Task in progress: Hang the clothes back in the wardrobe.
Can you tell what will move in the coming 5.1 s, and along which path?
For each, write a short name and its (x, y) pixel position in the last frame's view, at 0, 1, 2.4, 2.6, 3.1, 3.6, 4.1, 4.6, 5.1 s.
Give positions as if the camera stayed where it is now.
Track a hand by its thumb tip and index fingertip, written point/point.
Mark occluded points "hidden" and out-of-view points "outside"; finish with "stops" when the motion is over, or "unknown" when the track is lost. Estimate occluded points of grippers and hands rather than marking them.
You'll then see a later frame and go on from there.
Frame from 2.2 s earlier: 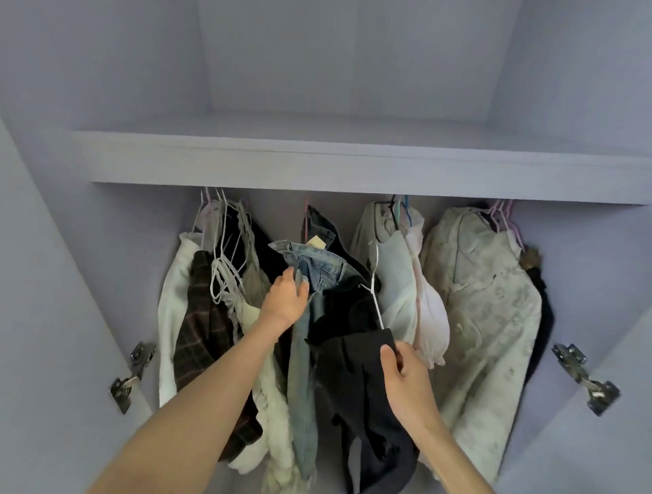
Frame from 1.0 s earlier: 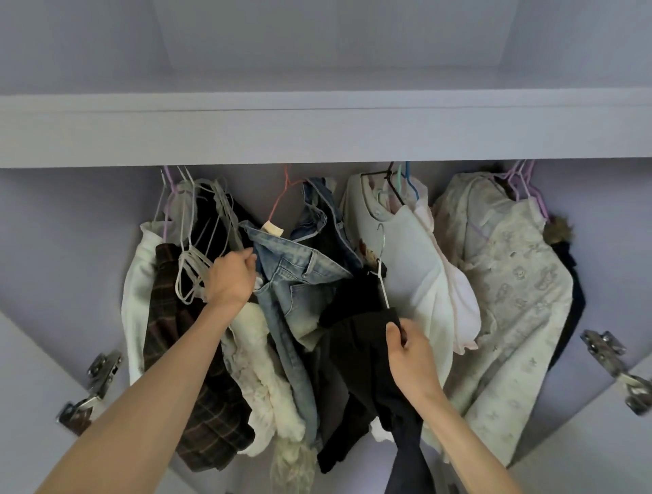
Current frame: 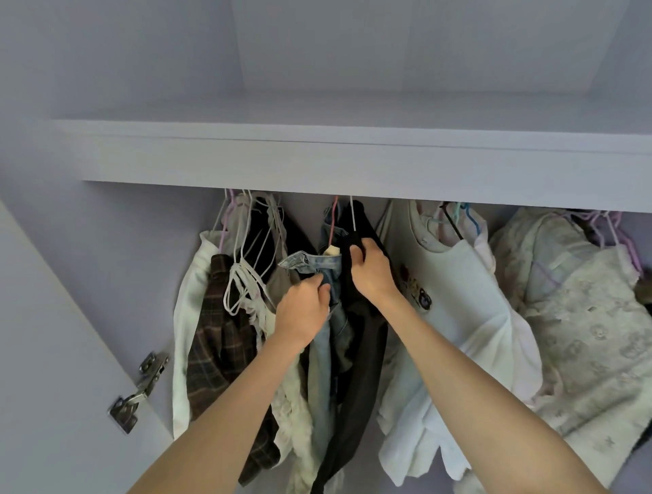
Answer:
left hand: (326, 283)/(322, 293) (336, 348)/(330, 306) unknown
right hand: (354, 245)/(359, 240) (344, 330)/(359, 295) unknown

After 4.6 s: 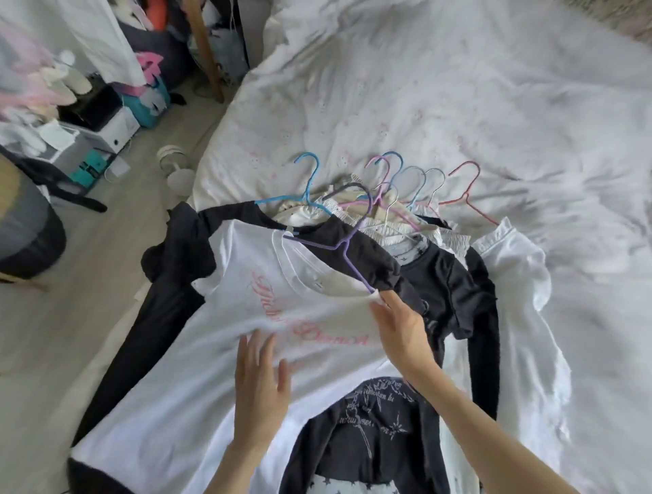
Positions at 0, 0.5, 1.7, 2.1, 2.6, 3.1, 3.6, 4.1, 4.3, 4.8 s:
white T-shirt with pink lettering: (260, 356) outside hidden hidden hidden hidden hidden hidden hidden hidden
left hand: (282, 359)/(276, 335) outside unknown
right hand: (374, 302)/(380, 319) outside unknown

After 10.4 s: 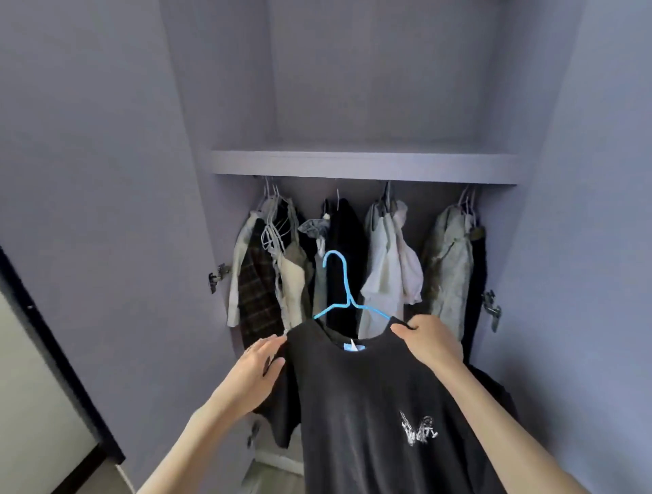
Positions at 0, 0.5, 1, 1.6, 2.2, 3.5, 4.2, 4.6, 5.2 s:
black trousers on white hanger: (346, 260) (346, 260) (347, 280) (337, 262) (326, 273) (340, 279) (342, 268) stops
blue jeans on red hanger: (320, 275) (320, 275) (326, 286) (314, 283) (303, 226) (314, 284) stops
black T-shirt with small white logo: (372, 423) (388, 360) (406, 377) (393, 378) (384, 387) (371, 308) (374, 299) stops
left hand: (280, 353)/(285, 329) (319, 283)/(320, 266) (353, 252)/(361, 239) (324, 242)/(327, 228) (305, 248)/(313, 222) (319, 251)/(326, 226) (297, 276)/(293, 254) (211, 388)/(191, 368) unknown
right hand: (396, 320)/(414, 338) (395, 284)/(402, 293) (400, 293)/(404, 304) (393, 300)/(393, 309) (380, 305)/(381, 314) (373, 217)/(378, 217) (327, 274)/(328, 253) (247, 341)/(236, 323) outside

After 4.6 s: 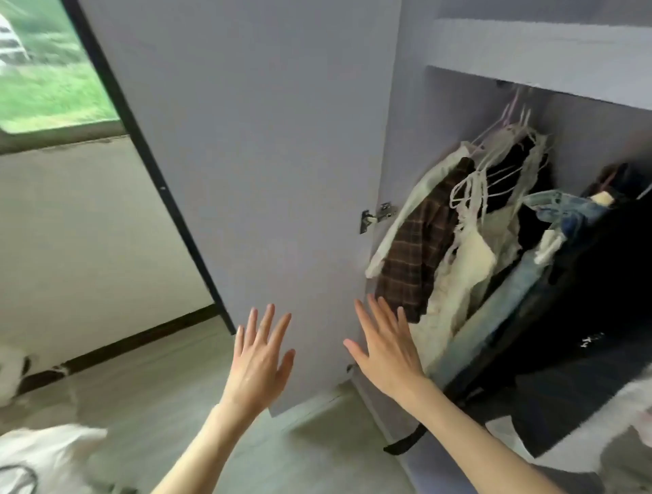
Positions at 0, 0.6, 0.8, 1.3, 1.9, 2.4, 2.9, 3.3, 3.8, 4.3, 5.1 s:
black printed T-shirt with star collar: hidden hidden hidden hidden hidden hidden hidden hidden outside (118, 415) outside
left hand: (292, 350)/(287, 314) outside outside unknown
right hand: (344, 336)/(354, 295) outside outside unknown

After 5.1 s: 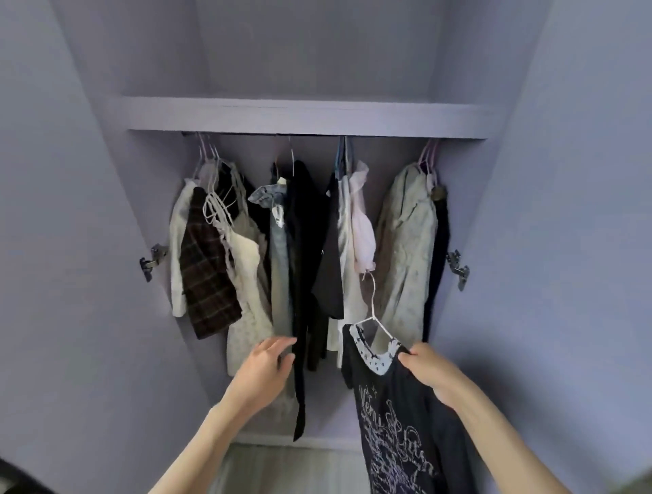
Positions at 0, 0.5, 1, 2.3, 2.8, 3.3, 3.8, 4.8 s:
black printed T-shirt with star collar: (402, 428) (411, 331) (374, 245) (356, 218) hidden hidden hidden hidden
left hand: (290, 349)/(296, 330) (334, 267)/(330, 247) (335, 222)/(328, 200) (284, 251)/(274, 230) (129, 461)/(87, 452) unknown
right hand: (401, 352)/(407, 365) (413, 264)/(409, 275) (376, 181)/(374, 188) (299, 220)/(297, 209) (169, 381)/(142, 349) unknown

